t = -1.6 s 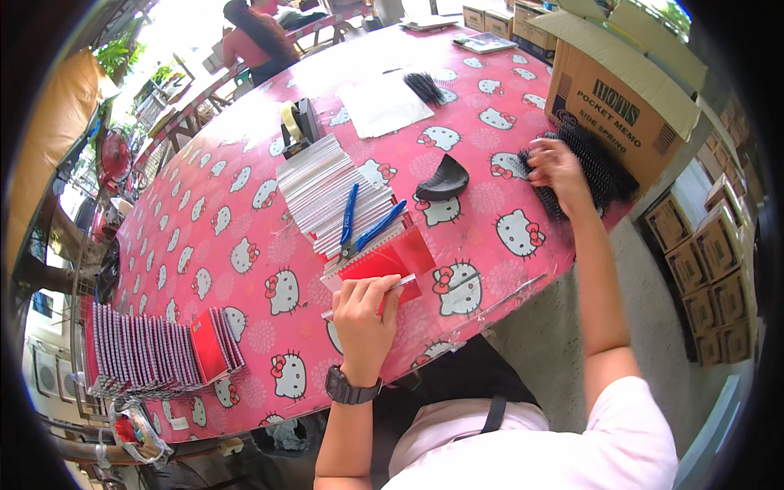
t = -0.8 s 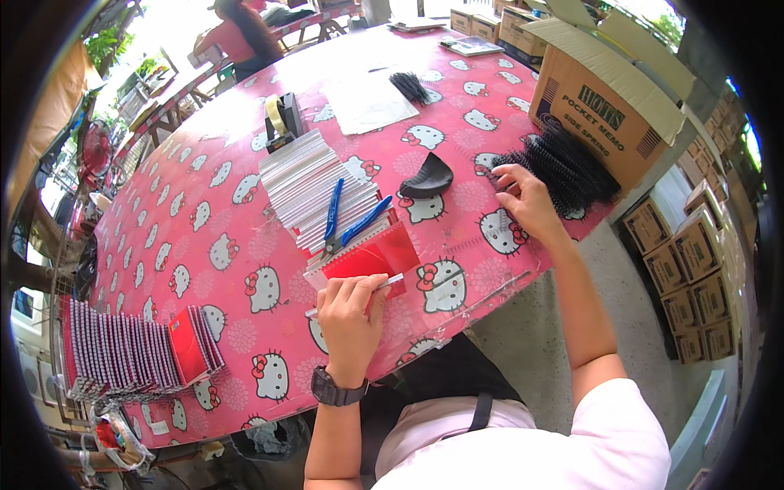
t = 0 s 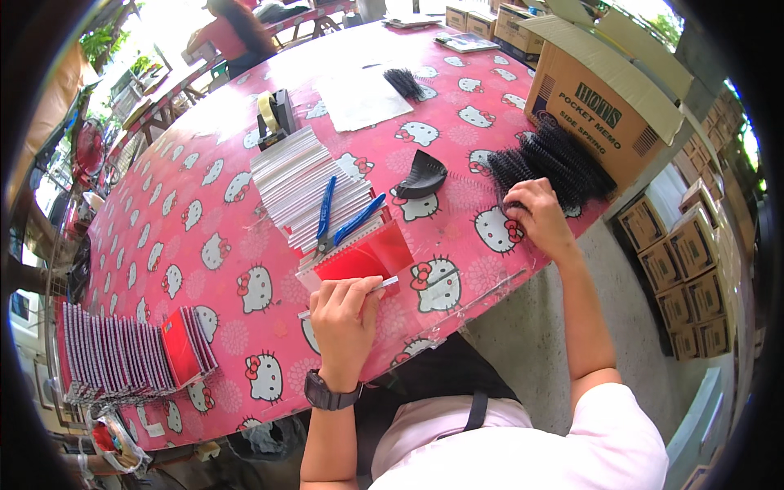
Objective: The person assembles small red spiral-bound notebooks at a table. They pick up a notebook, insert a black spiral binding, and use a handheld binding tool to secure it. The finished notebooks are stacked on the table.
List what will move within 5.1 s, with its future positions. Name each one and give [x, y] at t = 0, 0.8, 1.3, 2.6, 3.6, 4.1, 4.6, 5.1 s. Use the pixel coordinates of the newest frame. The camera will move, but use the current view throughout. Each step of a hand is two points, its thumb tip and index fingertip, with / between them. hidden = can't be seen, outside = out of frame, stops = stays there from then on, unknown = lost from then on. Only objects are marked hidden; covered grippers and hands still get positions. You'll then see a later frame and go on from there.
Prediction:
small red notebook: [352, 300] [351, 292] [350, 299] [352, 321] [354, 323] [357, 323] [357, 318] [382, 324]
black rubber binding pad: [421, 178] [421, 178] [421, 178] [421, 178] [421, 176] [424, 173] [432, 178] [432, 288]
black spiral coil: [505, 211] [466, 233] [445, 231] [441, 288] [444, 298] [446, 303] [449, 294] [474, 318]
left hand: [379, 291]/[377, 280] [376, 288]/[373, 279] [379, 291]/[377, 280] [384, 317]/[381, 307] [406, 319]/[395, 306] [409, 314]/[395, 301] [402, 311]/[393, 299] [404, 331]/[396, 321]
right hand: [510, 213]/[509, 201] [483, 223]/[489, 203] [470, 232]/[469, 222] [424, 303]/[412, 289] [417, 202]/[421, 156] [414, 181]/[415, 146] [427, 206]/[422, 164] [461, 286]/[418, 294]

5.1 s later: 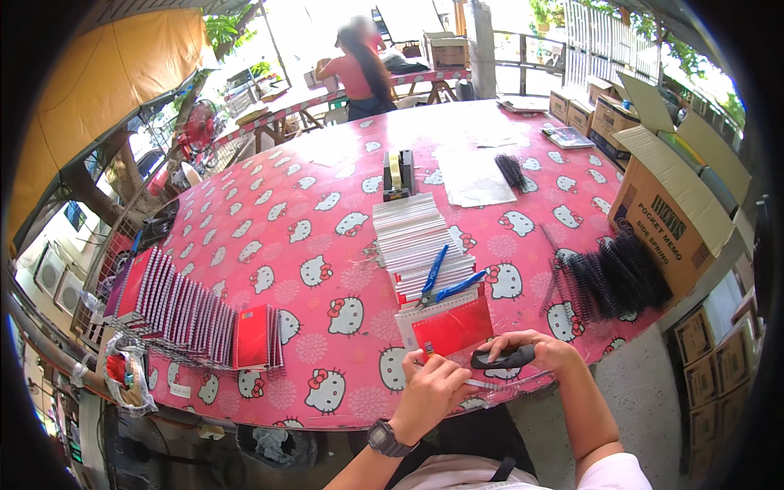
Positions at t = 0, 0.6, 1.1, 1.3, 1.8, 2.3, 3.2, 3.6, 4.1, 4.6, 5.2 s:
small red notebook: [451, 377] [444, 376] [444, 376] [449, 377] [457, 373] [440, 361] [452, 373] [451, 375] [455, 381] [459, 381] [445, 379]
black rubber binding pad: [502, 358] [492, 368] [480, 365] [501, 357] [510, 342] [500, 325] [477, 354] [474, 360] [464, 357] [462, 355] [474, 355]
black spiral coil: [527, 391] [522, 393] [511, 385] [508, 382] [511, 365] [481, 352] [504, 380] [488, 387] [470, 383] [464, 376] [459, 370]
left hand: [467, 388]/[464, 378] [458, 385]/[455, 377] [461, 385]/[454, 339] [436, 378]/[429, 344] [435, 373]/[429, 362] [418, 357]/[415, 349] [428, 362]/[427, 355] [429, 364]/[430, 358] [430, 365]/[431, 349] [425, 362]/[429, 347] [422, 369]/[420, 357]
right hand: [528, 360]/[488, 361] [493, 392]/[483, 367] [486, 377]/[470, 358] [522, 368]/[488, 349] [516, 350]/[497, 325] [493, 355]/[494, 296] [483, 358]/[465, 355] [481, 367]/[467, 360] [467, 360]/[462, 356] [458, 369]/[460, 345] [455, 386]/[451, 353]

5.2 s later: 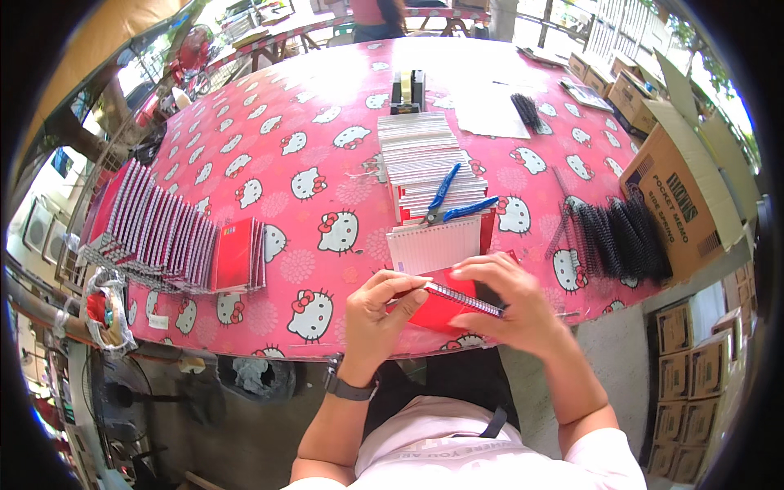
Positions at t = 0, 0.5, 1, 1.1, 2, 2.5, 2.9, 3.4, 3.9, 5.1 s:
small red notebook: [448, 309] [429, 321] [350, 295] [255, 250] [230, 256] stops
small red notebook with punched pages: [434, 245] [434, 245] [434, 245] [434, 245] [434, 245] [434, 245] [434, 245] [426, 245] [426, 304] [415, 309]
black rubber binding pad: [479, 285] [490, 286] [490, 286] [490, 286] [492, 292] [495, 290] [436, 309] [328, 293] stops
blue-handled cutters: [451, 201] [451, 201] [451, 201] [451, 201] [459, 198] [520, 201] [522, 209] stops
red punched cover sheet: [472, 272] [472, 272] [472, 272] [472, 272] [472, 272] [472, 272] [501, 276] [417, 245] hidden hidden
black spiral coil: [464, 299] [450, 305] [352, 273] [337, 271] [248, 254] stops
left hand: [423, 295]/[422, 281] [417, 305]/[416, 294] [306, 279]/[296, 266] [208, 270]/[200, 260] [490, 302]/[465, 270] [502, 318]/[485, 260] [442, 340]/[428, 274] [407, 249]/[387, 230] [409, 305]/[394, 296] [433, 314]/[444, 297]
right hand: [458, 317]/[458, 279] [420, 311]/[433, 288] [395, 304]/[402, 253] [444, 273]/[457, 218] [470, 217]/[470, 201] [509, 242]/[509, 216] [509, 285]/[513, 260] [454, 239]/[468, 223] [447, 297]/[452, 279] [560, 238]/[561, 207]

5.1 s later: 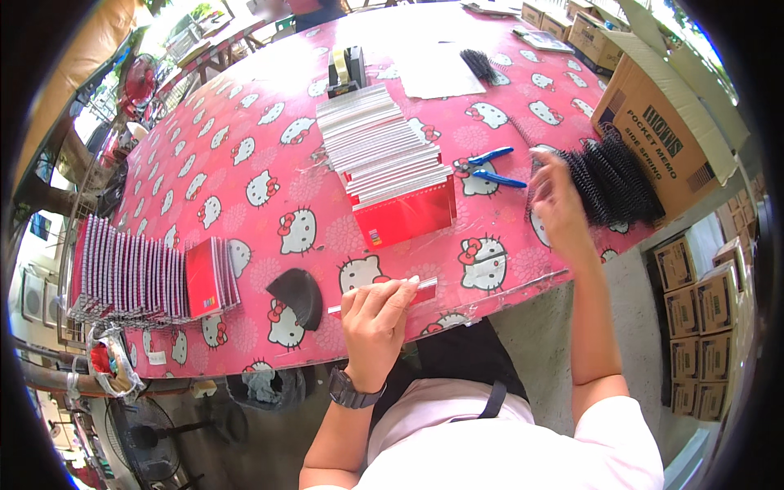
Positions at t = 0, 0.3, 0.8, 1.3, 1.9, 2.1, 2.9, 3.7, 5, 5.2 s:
small red notebook with punched pages: [385, 298] [388, 304] [386, 304] [392, 300] [387, 307] [392, 305] [387, 327] [381, 325] [402, 313] [388, 319]
black rubber binding pad: [298, 296] [298, 296] [298, 296] [298, 296] [366, 233] [452, 241] [457, 299] [424, 292] [444, 273] [441, 258]
black spiral coil: [534, 194] [471, 275] [470, 291] [480, 302] [478, 314] [478, 317] [475, 321] [440, 322] [420, 301] [401, 307]
left hand: [407, 299]/[413, 280] [421, 302]/[417, 292] [422, 302]/[416, 294] [453, 311]/[445, 290] [444, 316]/[437, 301] [445, 314]/[435, 300] [413, 326]/[405, 309] [378, 327]/[354, 298] [381, 309]/[367, 299] [380, 317]/[363, 307]
right hand: [534, 193]/[530, 159] [464, 284]/[443, 267] [462, 301]/[450, 284] [394, 257]/[366, 233] [375, 262]/[344, 227] [482, 250]/[440, 239] [466, 323]/[442, 298] [436, 313]/[416, 293] [425, 299]/[419, 269] [378, 326]/[377, 297]

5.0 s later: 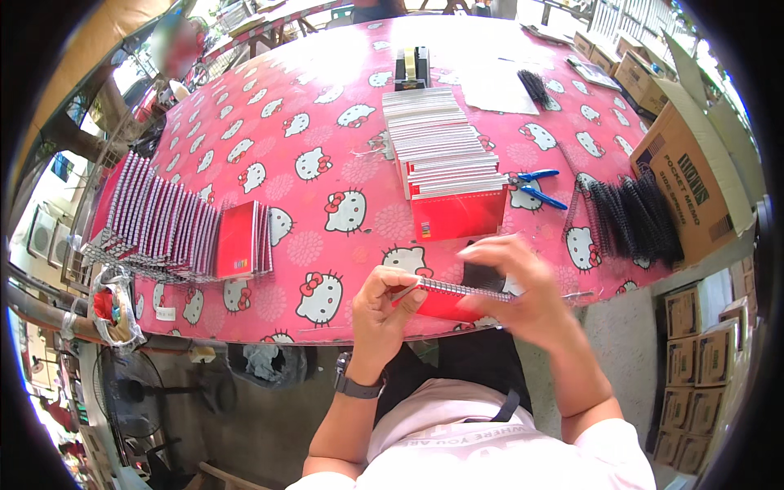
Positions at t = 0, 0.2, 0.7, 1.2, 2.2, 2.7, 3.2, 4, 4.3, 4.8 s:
small red notebook with punched pages: [448, 299] [438, 300] [423, 317] [407, 316] [264, 295] [255, 278] [259, 258] [259, 222] [279, 239] [332, 270]
black spiral coil: [466, 290] [451, 292] [440, 308] [380, 299] [281, 280] [270, 261] [282, 248] [279, 208] [296, 218] [368, 248]
short stack of red spiral notebooks: [244, 241] [244, 241] [244, 241] [244, 241] [244, 241] [244, 241] [244, 241] [258, 230] [280, 248] [333, 267]
left hand: [425, 293]/[414, 282] [423, 301]/[411, 288] [426, 316]/[417, 305] [414, 306]/[399, 299] [235, 270]/[225, 269] [229, 244]/[220, 245] [224, 232]/[214, 228] [253, 244]/[232, 256] [242, 251]/[265, 266] [335, 287]/[301, 243]
right hand: [470, 290]/[470, 260] [425, 307]/[430, 279] [409, 326]/[429, 297] [401, 309]/[412, 292] [237, 266]/[240, 259] [230, 239]/[224, 226] [236, 214]/[235, 195] [265, 236]/[274, 211] [294, 248]/[296, 215] [347, 274]/[372, 223]

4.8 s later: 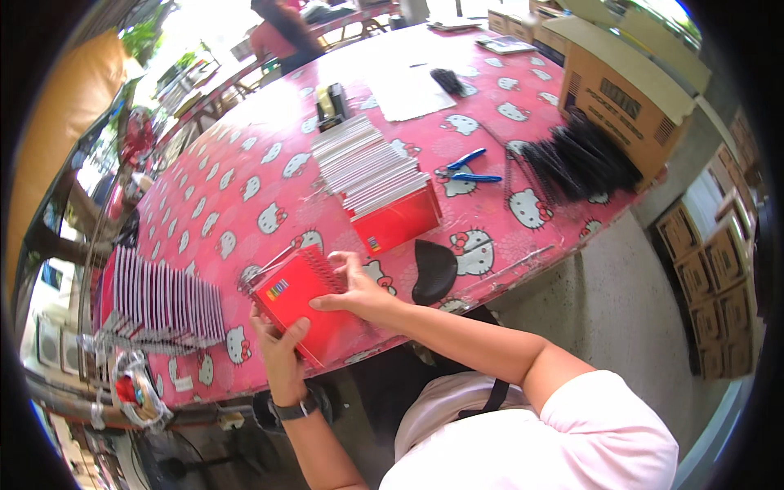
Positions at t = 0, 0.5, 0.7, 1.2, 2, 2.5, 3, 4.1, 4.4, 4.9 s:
small red notebook with punched pages: [304, 306] [521, 270] [526, 271] [518, 266] [237, 297] [234, 299] [242, 294] [227, 291] stops
black rubber binding pad: [434, 271] [434, 271] [434, 271] [434, 271] [434, 271] [434, 271] [434, 271] [389, 264] [390, 261] [368, 296]
short stack of red spiral notebooks: [300, 303] [531, 252] [538, 250] [523, 238] [244, 299] [242, 302] [250, 298] [237, 296] stops
left hand: [307, 319]/[274, 292] [511, 276]/[525, 207] [516, 283]/[526, 222] [510, 282]/[494, 216] [235, 290]/[219, 292] [239, 340]/[219, 328] [255, 334]/[232, 321] [259, 304]/[208, 293] [262, 316]/[210, 292] [260, 308]/[207, 293]
right hand: [315, 306]/[328, 258] [521, 278]/[574, 232] [517, 268]/[578, 229] [512, 266]/[551, 211] [440, 324]/[425, 296] [280, 278]/[262, 262] [262, 265]/[244, 255] [387, 306]/[360, 271] [376, 307]/[358, 292] [391, 299]/[366, 284]

